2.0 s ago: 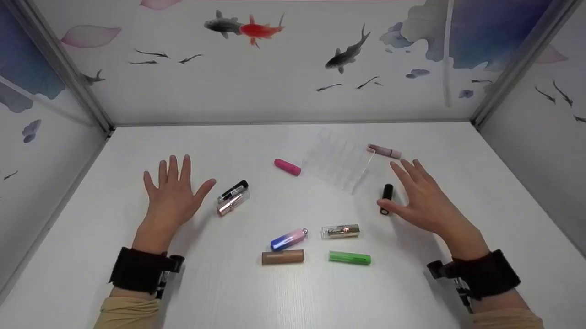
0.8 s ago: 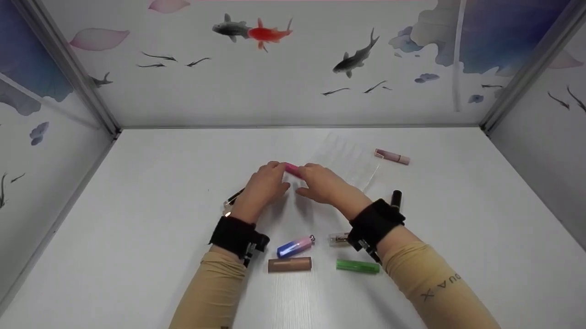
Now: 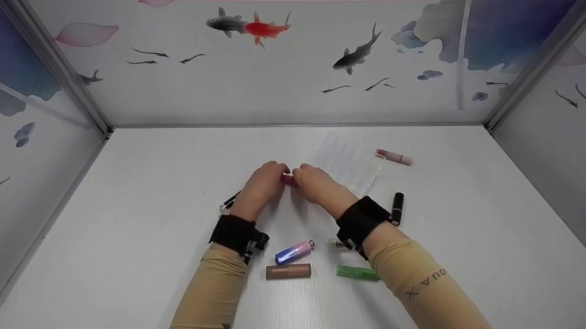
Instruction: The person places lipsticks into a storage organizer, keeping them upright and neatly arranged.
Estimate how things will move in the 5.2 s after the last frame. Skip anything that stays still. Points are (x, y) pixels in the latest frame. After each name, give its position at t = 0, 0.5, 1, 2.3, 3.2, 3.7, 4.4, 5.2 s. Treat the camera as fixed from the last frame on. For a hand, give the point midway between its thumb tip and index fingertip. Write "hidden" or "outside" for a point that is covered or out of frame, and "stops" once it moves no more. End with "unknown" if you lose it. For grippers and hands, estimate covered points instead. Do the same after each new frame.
hot pink lipstick: (289, 180) (290, 183) (306, 160) (374, 148) (391, 149) (391, 150) (390, 154) (389, 154)
left hand: (289, 178) (294, 181) (313, 158) (374, 147) (391, 144) (390, 146) (387, 153) (387, 158)
right hand: (302, 182) (305, 185) (310, 169) (372, 147) (388, 146) (389, 149) (388, 155) (388, 155)

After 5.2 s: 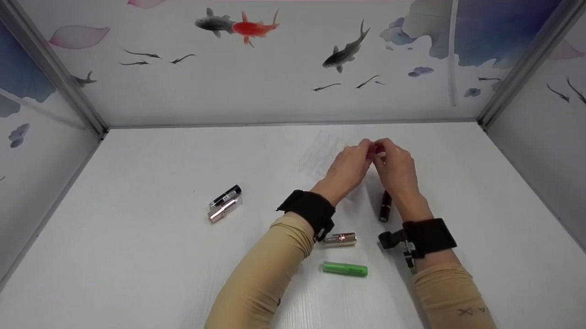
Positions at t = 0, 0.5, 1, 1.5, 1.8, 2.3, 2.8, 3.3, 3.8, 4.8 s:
hot pink lipstick: (373, 150) (366, 159) stops
black lipstick with gold band: (385, 207) (385, 207) (385, 207) (385, 207) (383, 204) (380, 199) (382, 186) (372, 157) (368, 145) (363, 140)
left hand: (375, 155) (371, 152) (376, 172) (384, 203) (384, 206) (379, 206) (377, 191) (376, 158) (378, 145) (368, 136)
right hand: (377, 152) (380, 150) (386, 176) (388, 193) (386, 198) (381, 205) (380, 190) (377, 164) (373, 149) (368, 137)

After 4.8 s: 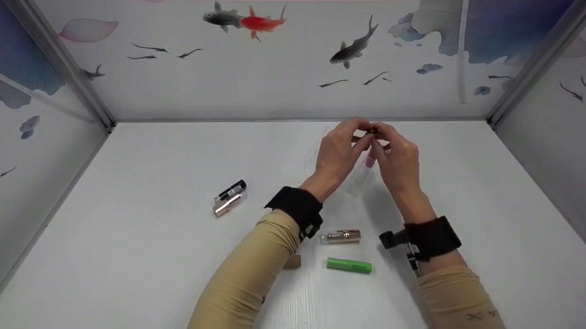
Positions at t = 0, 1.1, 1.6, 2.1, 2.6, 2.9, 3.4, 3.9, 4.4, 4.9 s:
black lipstick with gold band: (370, 136) (367, 145) (366, 148) stops
left hand: (375, 133) (372, 140) (372, 143) (370, 145) (371, 145) (371, 145) (371, 146) (365, 141) (348, 140) (352, 141)
right hand: (375, 133) (375, 138) (376, 140) (374, 143) (376, 144) (374, 144) (374, 144) (390, 139) (404, 148) (399, 156)

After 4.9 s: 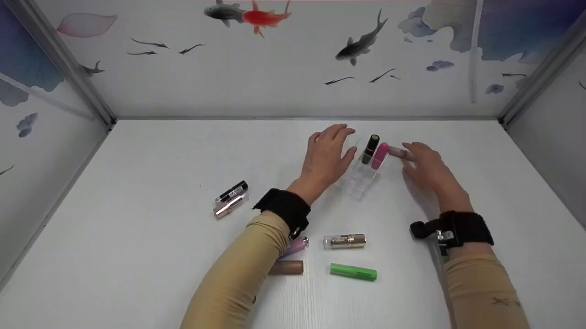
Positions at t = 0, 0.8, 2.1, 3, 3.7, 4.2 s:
pale pink lipstick: (400, 154) (407, 171) (375, 138) (365, 134) (362, 138) (361, 140)
left hand: (358, 141) (402, 172) (375, 144) (369, 135) stops
right hand: (407, 157) (410, 174) (384, 133) (371, 131) (371, 134) (370, 136)

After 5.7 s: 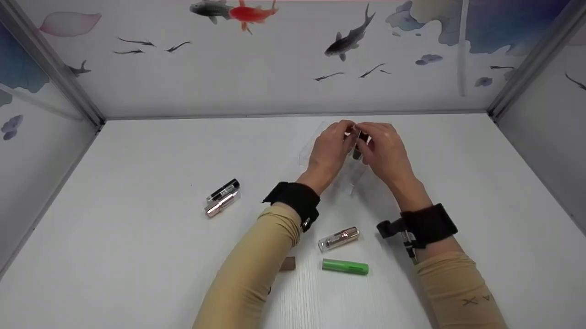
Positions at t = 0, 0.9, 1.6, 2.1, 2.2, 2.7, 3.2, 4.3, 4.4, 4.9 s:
gold lipstick with clear cap: (339, 239) (339, 239) (339, 239) (339, 239) (339, 239) (338, 238) (340, 225) (329, 152) (328, 147) (332, 136)
left hand: (359, 132) (353, 138) (346, 189) (331, 232) (327, 237) (327, 241) (333, 232) (331, 159) (331, 153) (335, 138)
right hand: (361, 135) (371, 130) (360, 177) (354, 222) (351, 227) (352, 237) (351, 225) (341, 146) (339, 141) (338, 128)

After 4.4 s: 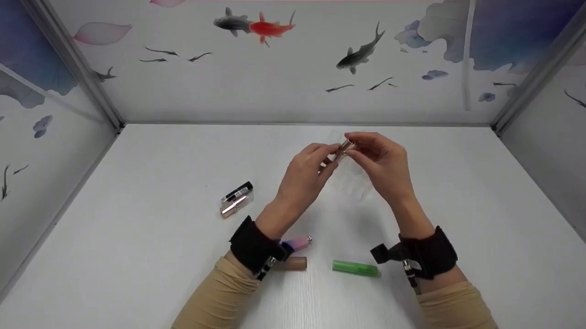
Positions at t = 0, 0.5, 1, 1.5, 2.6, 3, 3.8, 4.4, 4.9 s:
gold lipstick with clear cap: (342, 152) (345, 142) (352, 133) (353, 134) (354, 136) (354, 137) (352, 141) stops
left hand: (344, 158) (348, 144) (353, 139) (355, 139) (354, 139) (355, 140) (355, 143) (352, 143) (347, 146)
right hand: (352, 147) (351, 135) (357, 131) (359, 132) (360, 132) (359, 135) (357, 141) stops

